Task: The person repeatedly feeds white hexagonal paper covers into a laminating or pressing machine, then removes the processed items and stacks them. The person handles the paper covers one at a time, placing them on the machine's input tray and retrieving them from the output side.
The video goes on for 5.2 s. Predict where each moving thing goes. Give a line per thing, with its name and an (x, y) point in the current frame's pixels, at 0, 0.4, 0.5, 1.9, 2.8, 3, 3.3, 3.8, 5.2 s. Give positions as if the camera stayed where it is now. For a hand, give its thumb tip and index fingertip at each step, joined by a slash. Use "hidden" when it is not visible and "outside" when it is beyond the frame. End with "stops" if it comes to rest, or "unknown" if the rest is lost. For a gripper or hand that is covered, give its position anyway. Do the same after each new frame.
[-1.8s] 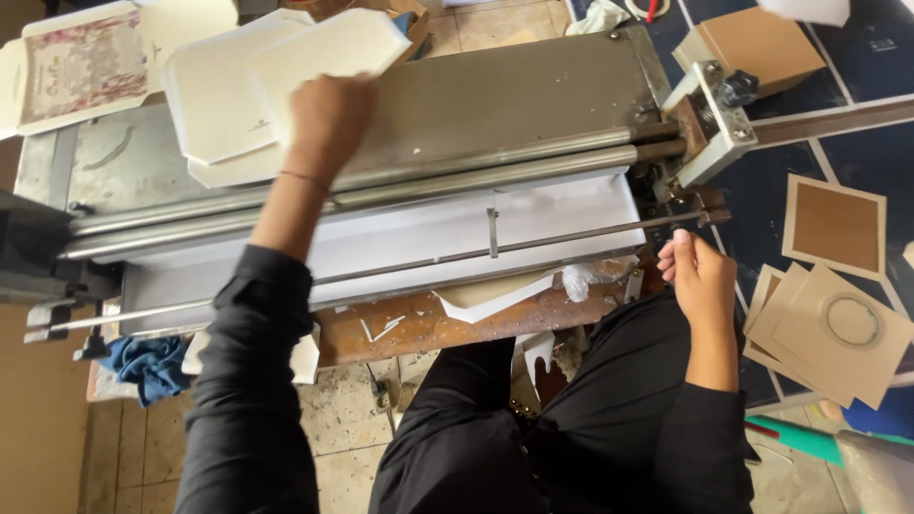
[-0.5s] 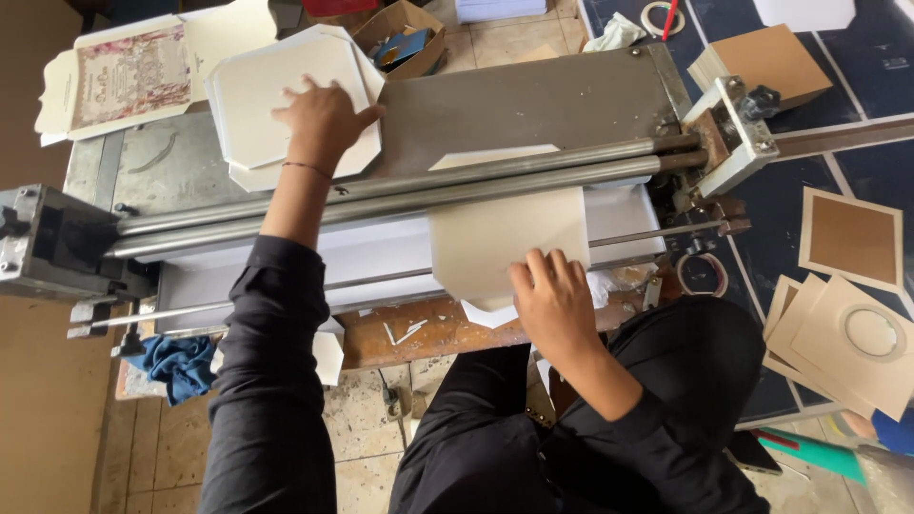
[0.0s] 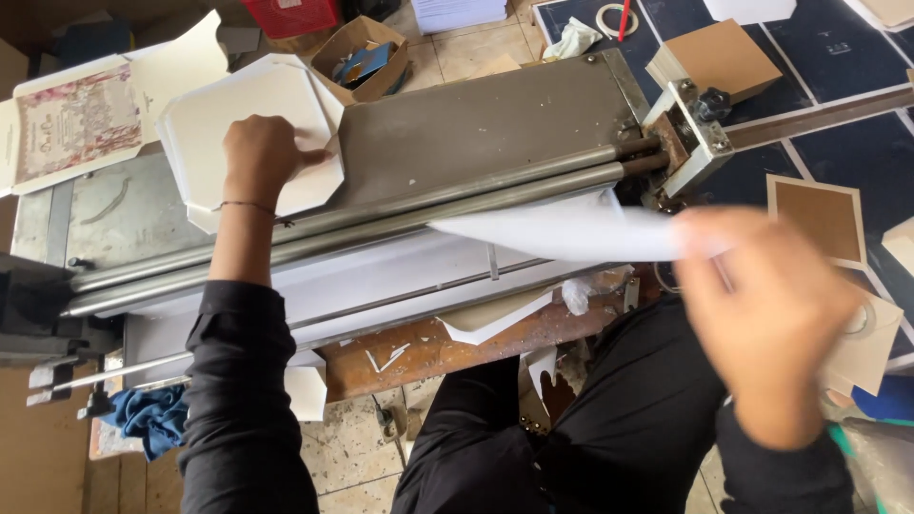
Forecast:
white octagonal paper cover: (557, 233) outside outside (707, 59) stops
white octagonal paper cover: (240, 128) (240, 128) (240, 128) (251, 111) (402, 98) (421, 106) (443, 120) (443, 120) (509, 260)
left hand: (333, 155)/(281, 157) (330, 157)/(281, 162) (329, 157)/(282, 163) (288, 149)/(294, 135) (460, 119)/(430, 134) (499, 128)/(464, 120) (432, 130)/(409, 110) (367, 126)/(363, 106) (324, 153)/(294, 132)
right hand: (706, 223)/(694, 220) (912, 29)/outside (868, 37)/(889, 33) (695, 238)/(712, 208) (693, 233)/(710, 209) (692, 234)/(709, 210) (684, 236)/(690, 217) (524, 265)/(521, 243) (560, 301)/(558, 308)

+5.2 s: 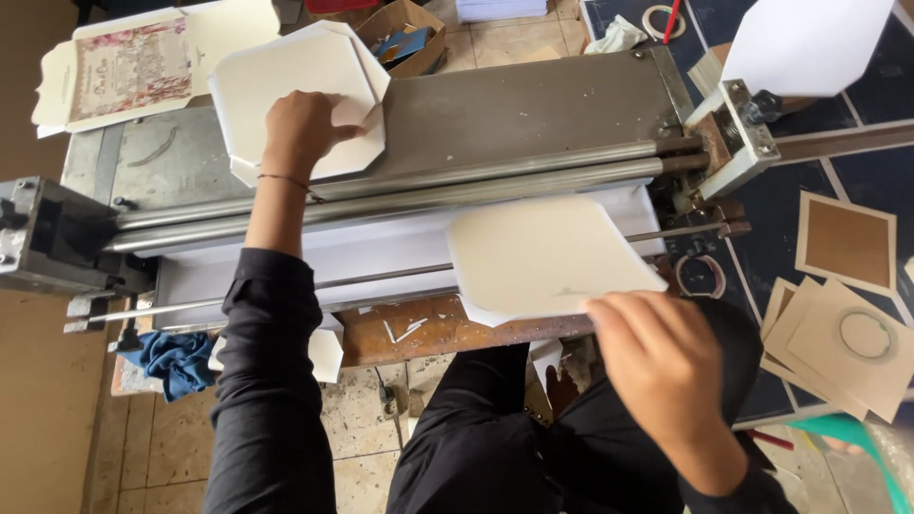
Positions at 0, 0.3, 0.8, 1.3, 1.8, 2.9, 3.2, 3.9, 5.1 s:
white octagonal paper cover: (550, 257) (732, 205) outside (772, 117) stops
white octagonal paper cover: (288, 94) (304, 89) (303, 92) (302, 97) (304, 94) (489, 115) (495, 154) (514, 254) (850, 182)
white octagonal paper cover: hidden hidden hidden hidden hidden (311, 109) (311, 109) (306, 109) (468, 153)
left hand: (364, 133)/(336, 109) (357, 117)/(351, 95) (350, 135)/(355, 116) (353, 135)/(355, 116) (326, 139)/(352, 117) (530, 148)/(514, 120) (483, 124)/(464, 93) (378, 153)/(344, 125) (436, 211)/(495, 176)
right hand: (601, 303)/(598, 310) (833, 228)/(848, 232) outside (755, 203)/(746, 202) (793, 216)/(800, 202) (729, 259)/(735, 240) (595, 256)/(598, 238) (550, 297)/(546, 304) (808, 267)/(817, 275)

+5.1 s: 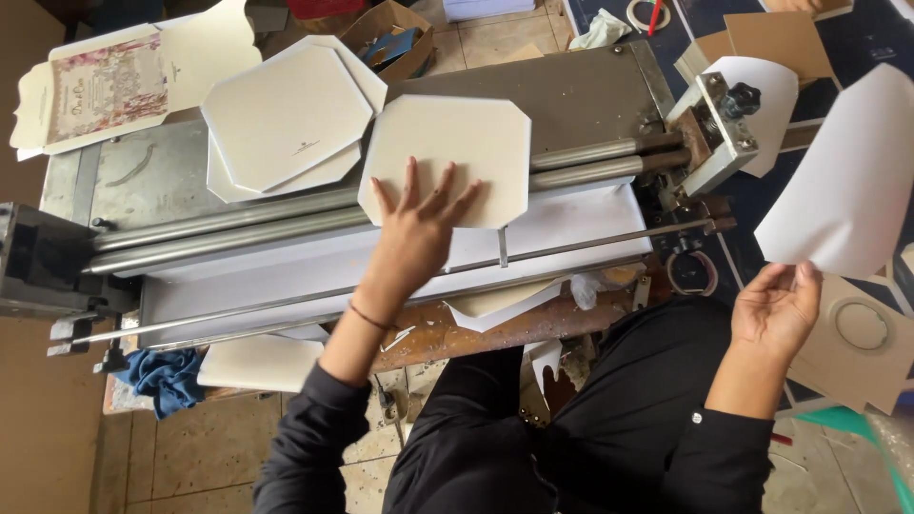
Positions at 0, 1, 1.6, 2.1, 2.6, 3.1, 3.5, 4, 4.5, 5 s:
white octagonal paper cover: (843, 171) (837, 190) (821, 203) (875, 52) (752, 57) stops
white octagonal paper cover: (447, 160) (496, 159) (487, 156) (484, 157) (482, 161) (485, 159) (480, 164) (477, 131) (476, 118) (497, 185)
left hand: (421, 218)/(478, 181) (536, 234)/(539, 177) (529, 233)/(528, 173) (528, 231)/(526, 173) (531, 233)/(526, 175) (547, 244)/(520, 177) (544, 247)/(516, 183) (534, 181)/(503, 138) (529, 153)/(495, 135) (459, 151)/(427, 119)
right hand: (804, 259)/(813, 267) (803, 268)/(814, 267) (831, 251)/(840, 256) (877, 86)/(894, 83) (797, 180)/(793, 174) (738, 249)/(711, 279) (693, 250)/(686, 291) (698, 248)/(679, 280) (696, 251)/(680, 270) (517, 274)/(534, 246)

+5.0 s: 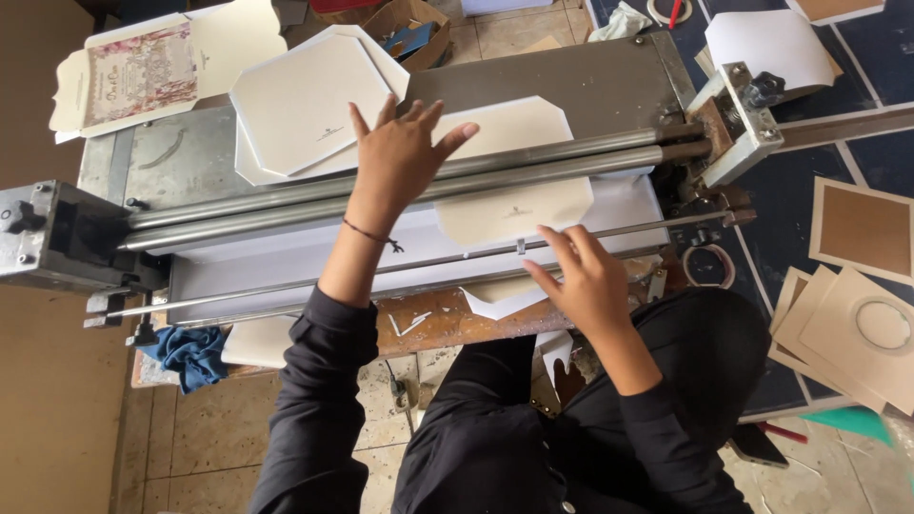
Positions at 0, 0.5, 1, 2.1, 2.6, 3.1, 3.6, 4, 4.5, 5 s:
white octagonal paper cover: (510, 168) (520, 240) (714, 164) (785, 182) (881, 189) (864, 191) (862, 193) (862, 192) (872, 191) (876, 191)
white octagonal paper cover: (310, 104) (310, 104) (311, 93) (540, 141) (537, 141) (515, 142) (511, 140) (508, 138) stops
left hand: (473, 132)/(443, 103) (370, 131)/(329, 119) (353, 133)/(332, 107) (524, 212)/(569, 173) (534, 217)/(575, 165) (524, 214)/(555, 156) (549, 208)/(551, 151) (555, 210)/(548, 149) stops
right hand: (527, 257)/(544, 229) (558, 283)/(551, 292) (782, 237)/(795, 240) (799, 261)/(812, 265) (844, 271)/(847, 267) (841, 270)/(845, 261) (844, 270)/(847, 261) (844, 271)/(846, 263) (845, 269)/(847, 260) (849, 267)/(854, 258)

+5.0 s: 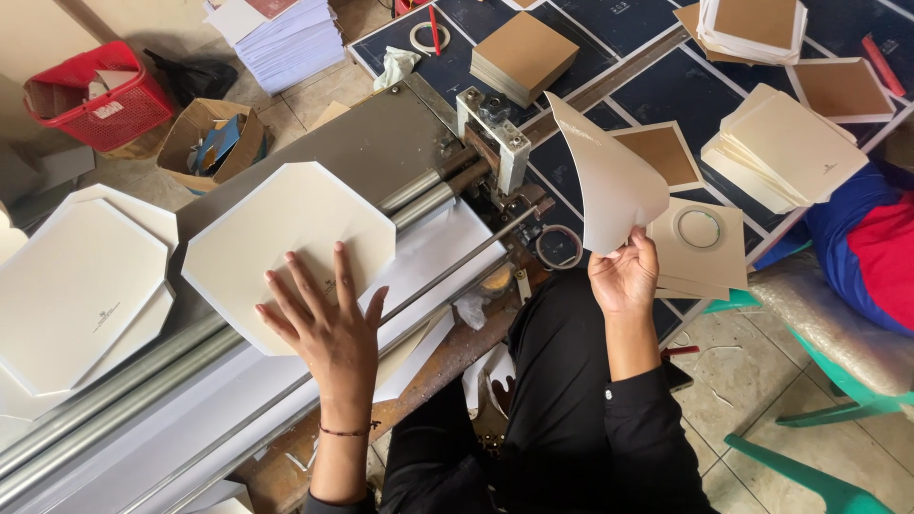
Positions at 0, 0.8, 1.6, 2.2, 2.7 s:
white octagonal paper cover: (606, 174) (602, 179) (607, 63) (449, 103) hidden
right hand: (638, 224)/(637, 216) (637, 224)/(637, 221) (636, 82)/(647, 85) (589, 123)/(583, 131) (545, 157)/(548, 141)

